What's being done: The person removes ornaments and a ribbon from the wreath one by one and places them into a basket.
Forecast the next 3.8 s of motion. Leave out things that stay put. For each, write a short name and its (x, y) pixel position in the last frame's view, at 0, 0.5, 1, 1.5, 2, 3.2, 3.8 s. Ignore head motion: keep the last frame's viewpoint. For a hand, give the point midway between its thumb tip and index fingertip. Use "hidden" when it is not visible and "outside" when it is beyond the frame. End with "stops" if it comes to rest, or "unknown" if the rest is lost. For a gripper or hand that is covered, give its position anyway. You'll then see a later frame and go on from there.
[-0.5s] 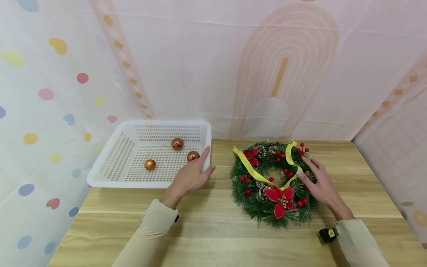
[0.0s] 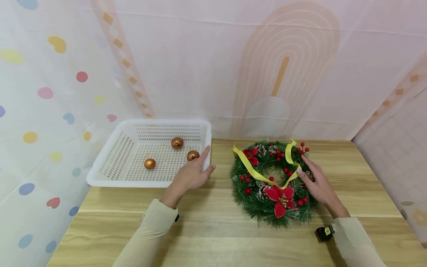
yellow ribbon: (268, 181) (268, 181) (268, 181) (269, 181) (268, 170) (260, 155) hidden
left hand: (203, 155) (226, 160) (252, 170) (253, 173) (247, 167) (235, 149) unknown

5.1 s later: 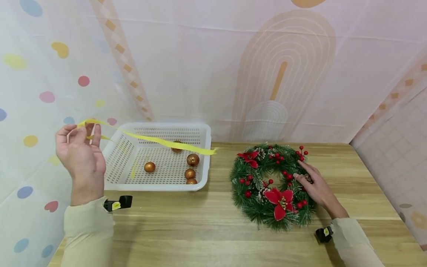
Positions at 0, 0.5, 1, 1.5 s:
yellow ribbon: (103, 124) (117, 134) (147, 143) hidden
left hand: (75, 126) (91, 128) (131, 133) unknown

